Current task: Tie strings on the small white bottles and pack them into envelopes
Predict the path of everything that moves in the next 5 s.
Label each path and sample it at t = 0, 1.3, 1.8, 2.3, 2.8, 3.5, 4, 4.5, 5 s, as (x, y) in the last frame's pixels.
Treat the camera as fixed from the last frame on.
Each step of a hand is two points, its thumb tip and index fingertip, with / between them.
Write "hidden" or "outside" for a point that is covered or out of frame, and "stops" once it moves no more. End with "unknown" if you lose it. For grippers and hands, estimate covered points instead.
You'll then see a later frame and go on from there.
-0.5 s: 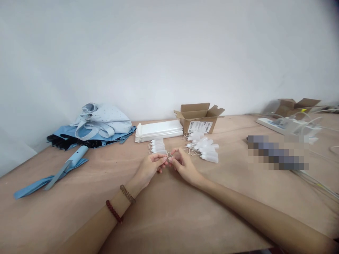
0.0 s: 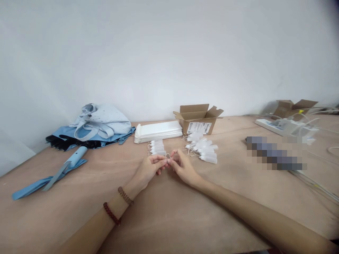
small white bottle with string: (175, 159) (158, 148) hidden hidden hidden hidden hidden hidden hidden
small white bottle with string: hidden (194, 145) (185, 150) (179, 158) stops
left hand: (168, 160)/(169, 162) (153, 152)/(153, 145) (166, 158)/(167, 151) (170, 160)/(168, 166) (168, 159)/(168, 162) (169, 161)/(169, 162) (170, 162)/(169, 166) stops
right hand: (168, 160)/(171, 158) (196, 147)/(193, 146) (185, 153)/(180, 148) (180, 162)/(175, 157) (181, 162)/(176, 158) (182, 163)/(177, 158) (180, 165)/(176, 163) (182, 162)/(177, 160) (182, 162)/(177, 161)

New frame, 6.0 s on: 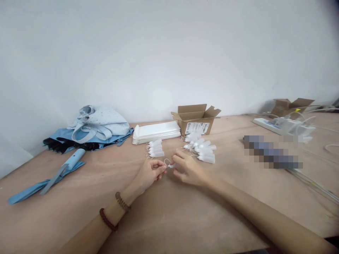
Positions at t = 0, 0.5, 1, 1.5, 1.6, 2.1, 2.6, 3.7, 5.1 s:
small white bottle with string: (174, 167) (175, 165) (175, 163) (167, 153) (158, 146) (158, 146) (158, 146) hidden hidden
small white bottle with string: hidden hidden hidden hidden hidden hidden (203, 142) (176, 160) (173, 165)
left hand: (168, 166)/(167, 171) (168, 164)/(167, 170) (166, 161)/(165, 167) (158, 153)/(157, 157) (151, 149)/(151, 152) (150, 150)/(150, 151) (147, 150)/(147, 150) (163, 156)/(163, 153) (163, 158)/(163, 163)
right hand: (178, 169)/(172, 168) (177, 168)/(172, 167) (177, 166)/(171, 163) (178, 157)/(175, 152) (185, 149)/(181, 145) (195, 142)/(191, 143) (201, 142)/(199, 143) (174, 160)/(171, 158) (171, 166)/(170, 164)

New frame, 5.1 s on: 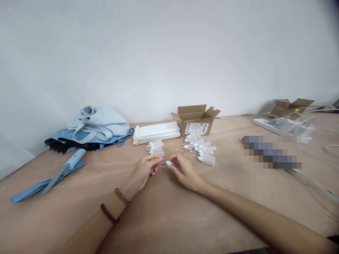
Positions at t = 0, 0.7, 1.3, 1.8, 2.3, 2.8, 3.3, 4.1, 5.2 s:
small white bottle with string: (173, 164) (173, 165) (173, 166) (173, 163) (173, 167) (157, 145) (157, 145) hidden hidden
small white bottle with string: hidden hidden hidden hidden hidden hidden hidden (196, 146) (175, 171)
left hand: (163, 158)/(162, 163) (163, 159)/(164, 163) (166, 163)/(167, 168) (167, 160)/(167, 160) (166, 163)/(168, 168) (148, 150)/(149, 152) (150, 151)/(150, 152) (146, 149)/(146, 152) (170, 160)/(171, 155)
right hand: (170, 166)/(170, 163) (171, 166)/(170, 165) (170, 167)/(173, 166) (172, 164)/(175, 164) (172, 168)/(176, 169) (189, 146)/(185, 145) (198, 144)/(194, 142) (195, 146)/(193, 146) (171, 162)/(170, 167)

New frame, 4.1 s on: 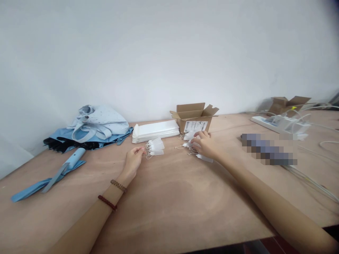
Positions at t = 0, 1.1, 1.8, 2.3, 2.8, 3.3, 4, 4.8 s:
small white bottle with string: (194, 144) (174, 168) (171, 165) stops
left hand: (146, 148)/(146, 150) (169, 158)/(170, 153) (168, 158)/(171, 158) (168, 157)/(171, 155) (164, 154)/(168, 153) (166, 157)/(168, 158) (167, 158)/(170, 160) (169, 159)/(171, 163)
right hand: (194, 144)/(192, 144) (170, 160)/(169, 164) (168, 162)/(169, 166) (167, 164)/(167, 165) stops

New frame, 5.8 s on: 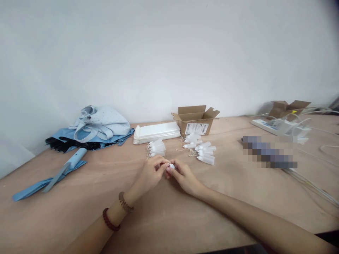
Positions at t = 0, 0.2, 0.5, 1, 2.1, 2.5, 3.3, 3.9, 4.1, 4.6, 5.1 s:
small white bottle with string: (173, 168) (173, 168) (173, 168) (172, 170) (157, 143) (157, 143) hidden hidden hidden hidden hidden
small white bottle with string: hidden hidden hidden hidden (199, 145) (202, 147) (187, 153) (176, 166) (175, 168) stops
right hand: (167, 168)/(167, 169) (167, 168)/(167, 169) (167, 167)/(167, 168) (168, 173)/(165, 165) (204, 143)/(198, 144) (206, 147)/(197, 146) (185, 154)/(180, 151) (174, 166)/(170, 162) (173, 168)/(170, 164) stops

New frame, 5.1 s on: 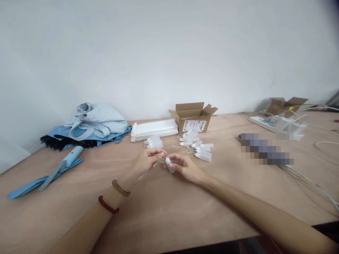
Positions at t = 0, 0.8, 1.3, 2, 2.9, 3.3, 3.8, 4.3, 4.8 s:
small white bottle with string: (170, 165) (170, 165) (170, 165) (170, 165) (170, 164) (169, 164) (169, 164) (174, 158) (174, 158)
left hand: (166, 153)/(167, 155) (163, 154)/(166, 157) (165, 156)/(168, 159) (167, 155)/(167, 159) (171, 161)/(170, 158) (165, 154)/(165, 158) (166, 156)/(164, 161) stops
right hand: (168, 165)/(165, 161) (168, 165)/(164, 163) (168, 166)/(165, 164) (168, 165)/(164, 163) (168, 166)/(164, 163) (167, 167)/(164, 164) (167, 167)/(164, 164) (171, 160)/(169, 157) (172, 159)/(168, 156)

